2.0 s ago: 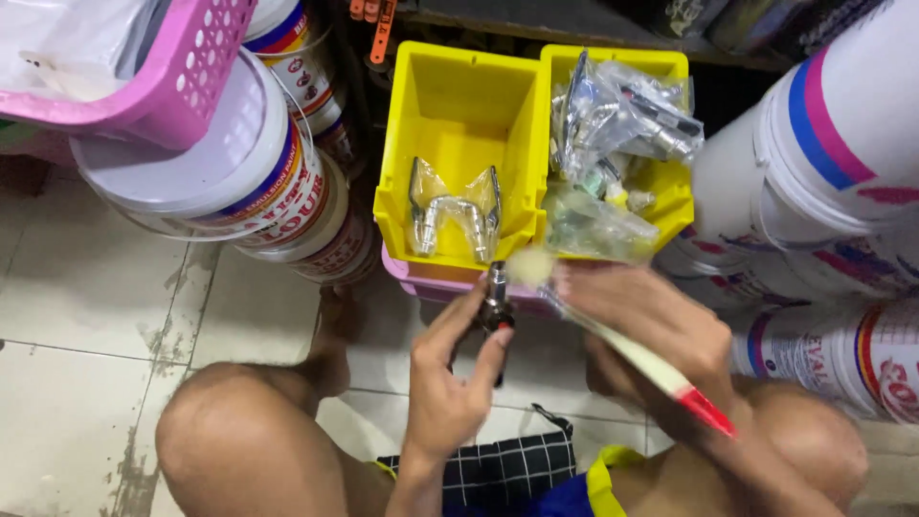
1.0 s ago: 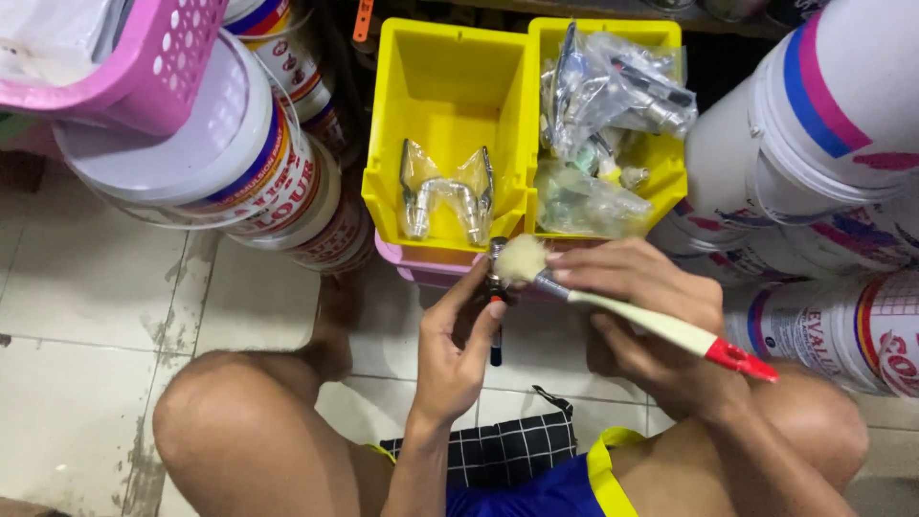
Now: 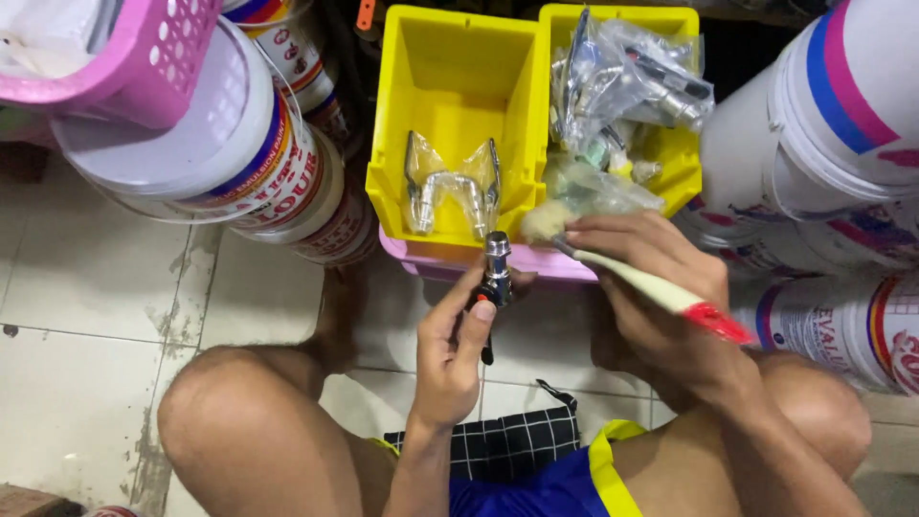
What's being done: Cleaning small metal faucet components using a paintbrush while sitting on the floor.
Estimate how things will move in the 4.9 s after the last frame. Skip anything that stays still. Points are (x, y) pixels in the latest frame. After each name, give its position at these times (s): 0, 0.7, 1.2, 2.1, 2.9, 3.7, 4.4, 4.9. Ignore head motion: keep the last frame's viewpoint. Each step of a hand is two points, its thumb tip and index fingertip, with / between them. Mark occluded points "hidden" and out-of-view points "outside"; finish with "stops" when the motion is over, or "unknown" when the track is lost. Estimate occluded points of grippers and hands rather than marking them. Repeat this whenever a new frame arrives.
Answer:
chrome faucet with black lever: (495, 280) (497, 309) (489, 297) (483, 280) (480, 313) (492, 317) (485, 278) (490, 275)
paintbrush with cream and red handle: (626, 273) (613, 322) (632, 317) (615, 313) (596, 339) (603, 350) (623, 297) (609, 307)
left hand: (490, 310)/(497, 253) (486, 297)/(503, 282) (512, 314)/(503, 296) (481, 299)/(490, 267) (506, 311)/(496, 273) (527, 334)/(510, 271) (492, 313)/(492, 256) (497, 312)/(487, 258)
right hand: (585, 270)/(571, 242) (562, 317)/(547, 290) (583, 330)/(561, 293) (584, 313)/(555, 276) (563, 339)/(537, 301) (564, 342)/(542, 308) (585, 299)/(565, 254) (583, 303)/(555, 268)

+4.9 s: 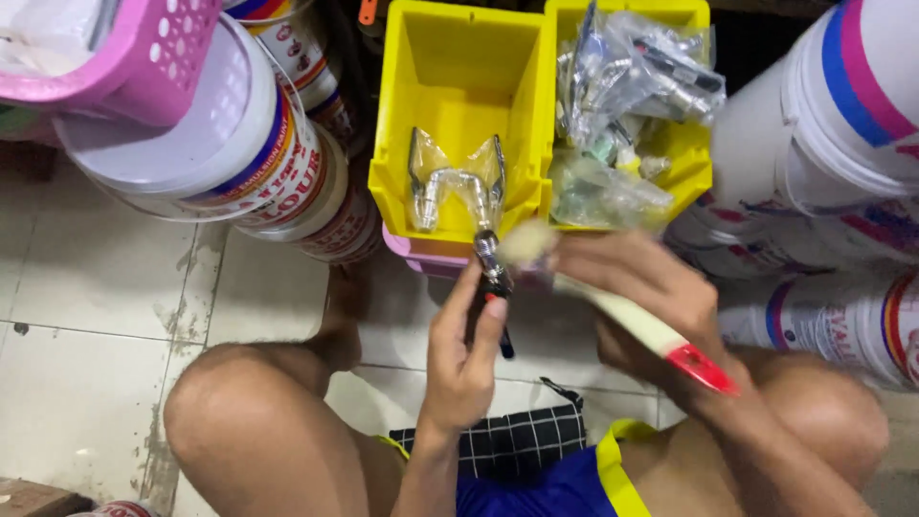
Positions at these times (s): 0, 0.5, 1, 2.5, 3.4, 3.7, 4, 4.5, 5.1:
chrome faucet with black lever: (492, 273) (487, 262) (492, 276) (470, 289) (488, 258) (485, 264) (484, 274) stops
paintbrush with cream and red handle: (615, 306) (638, 308) (640, 286) (598, 378) (603, 366) (612, 370) (604, 379) (602, 333) (621, 309)
left hand: (500, 311)/(490, 256) (478, 296)/(479, 251) (494, 301)/(489, 261) (508, 327)/(488, 279) (483, 312)/(484, 258) (515, 326)/(506, 246) (511, 334)/(507, 252) (487, 297)/(483, 259) (488, 301)/(482, 264)
right hand: (588, 301)/(559, 266) (583, 303)/(561, 271) (589, 276)/(574, 243) (542, 356)/(532, 344) (547, 349)/(528, 324) (556, 337)/(535, 318) (538, 352)/(526, 340) (564, 316)/(544, 288) (586, 301)/(558, 271)

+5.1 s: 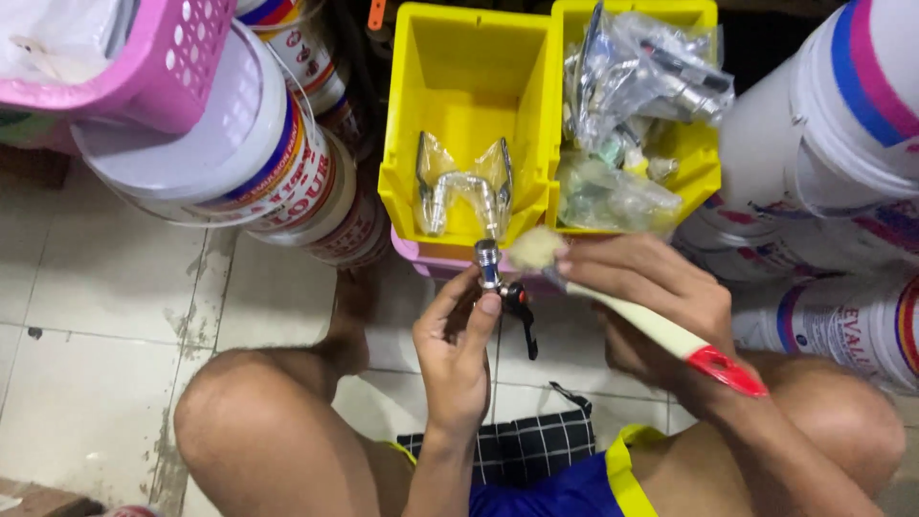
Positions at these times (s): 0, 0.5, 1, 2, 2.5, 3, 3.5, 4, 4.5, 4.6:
chrome faucet with black lever: (494, 283) (494, 277) (494, 268) (465, 242) (464, 153) (459, 157) (483, 162) (521, 179) (498, 123) (502, 128)
paintbrush with cream and red handle: (629, 310) (627, 350) (631, 343) (575, 326) (600, 150) (605, 168) (641, 168) (665, 157) (713, 106) (718, 84)
left hand: (496, 303)/(489, 267) (502, 307)/(494, 267) (502, 310)/(494, 270) (478, 270)/(469, 234) (422, 163)/(402, 93) (489, 187)/(458, 122) (502, 197)/(479, 132) (524, 205)/(509, 153) (497, 150)/(487, 97) (487, 152)/(491, 90)
right hand: (594, 302)/(565, 273) (574, 326)/(551, 306) (575, 337)/(554, 310) (570, 353)/(548, 319) (630, 153)/(598, 129) (585, 184)/(596, 151) (621, 166)/(625, 154) (638, 149)/(646, 144) (685, 84)/(698, 83) (742, 60)/(737, 52)

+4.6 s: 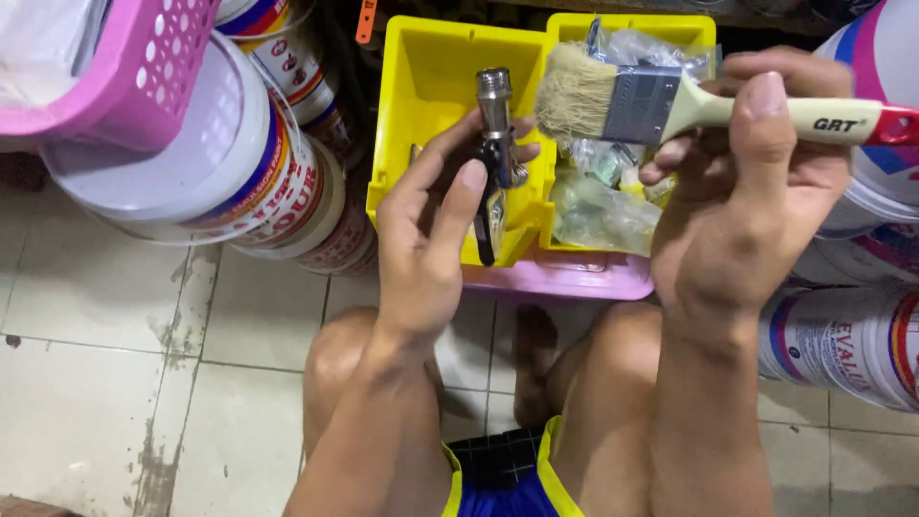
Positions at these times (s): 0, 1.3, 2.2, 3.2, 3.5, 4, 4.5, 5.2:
chrome faucet with black lever: (497, 146) (475, 155) (509, 136) (505, 169) (493, 158) (501, 166) (499, 167) (474, 156)
paintbrush with cream and red handle: (725, 112) (649, 104) (669, 135) (700, 141) (641, 194) (679, 184) (673, 193) (654, 194)
left hand: (480, 172)/(486, 105) (449, 155)/(475, 111) (483, 147)/(511, 113) (474, 167)/(500, 135) (468, 170)/(492, 131) (475, 174)/(494, 136) (472, 175)/(501, 149) (476, 175)/(487, 154)
right hand: (752, 90)/(747, 80) (663, 85)/(643, 86) (665, 112)/(654, 129) (718, 129)/(699, 127) (617, 188)/(611, 189) (669, 166)/(659, 170) (647, 180)/(640, 189) (641, 184)/(631, 185)

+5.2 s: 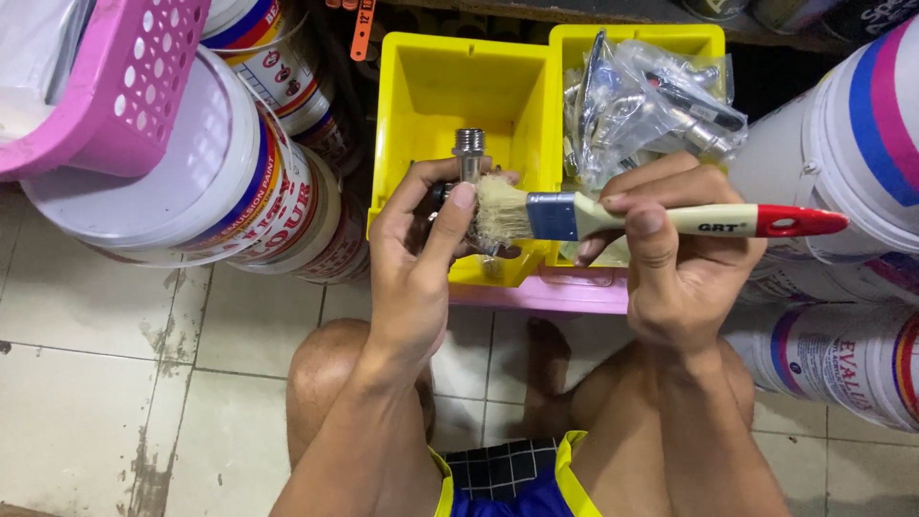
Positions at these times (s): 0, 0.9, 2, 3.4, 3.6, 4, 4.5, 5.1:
chrome faucet with black lever: (467, 175) (442, 175) (416, 190) (449, 168) (464, 169) (465, 167) (484, 190) (487, 186)
paintbrush with cream and red handle: (653, 218) (627, 234) (567, 204) (621, 203) (620, 202) (624, 203) (596, 225) (674, 213)
left hand: (468, 195)/(480, 171) (454, 195)/(460, 169) (428, 190)/(443, 145) (442, 181)/(480, 124) (458, 193)/(476, 120) (461, 194)/(467, 114) (487, 197)/(493, 137) (474, 195)/(487, 153)
right hand: (640, 209)/(630, 207) (603, 243)/(602, 230) (598, 184)/(583, 194) (651, 209)/(630, 192) (637, 226)/(617, 200) (635, 226)/(616, 197) (587, 253)/(588, 240) (690, 220)/(670, 211)

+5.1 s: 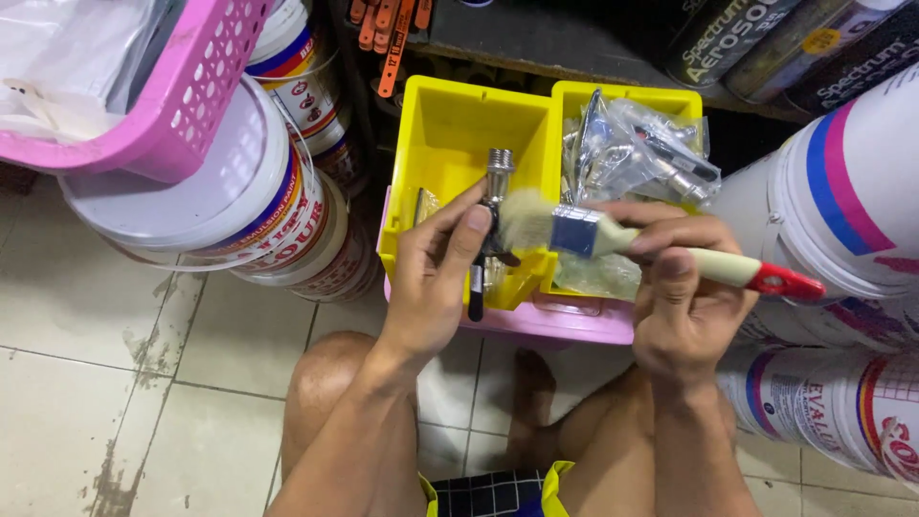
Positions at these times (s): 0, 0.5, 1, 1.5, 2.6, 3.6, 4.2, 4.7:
chrome faucet with black lever: (491, 215) (509, 221) (509, 223) (500, 216) (509, 221) stops
paintbrush with cream and red handle: (653, 248) (663, 242) (666, 245) (631, 259) (667, 243) (671, 239) (676, 244) (669, 251)
left hand: (481, 223)/(492, 186) (506, 244)/(516, 196) (508, 247)/(512, 200) (498, 236)/(504, 193) (520, 247)/(508, 194) (521, 252)/(513, 197) (513, 243)/(519, 198) (515, 243)/(515, 198)
right hand: (666, 254)/(651, 246) (696, 238)/(666, 242) (687, 234)/(665, 249) (626, 252)/(612, 271) (689, 244)/(663, 240) (697, 240)/(667, 237) (694, 241)/(666, 237) (687, 249)/(660, 248)

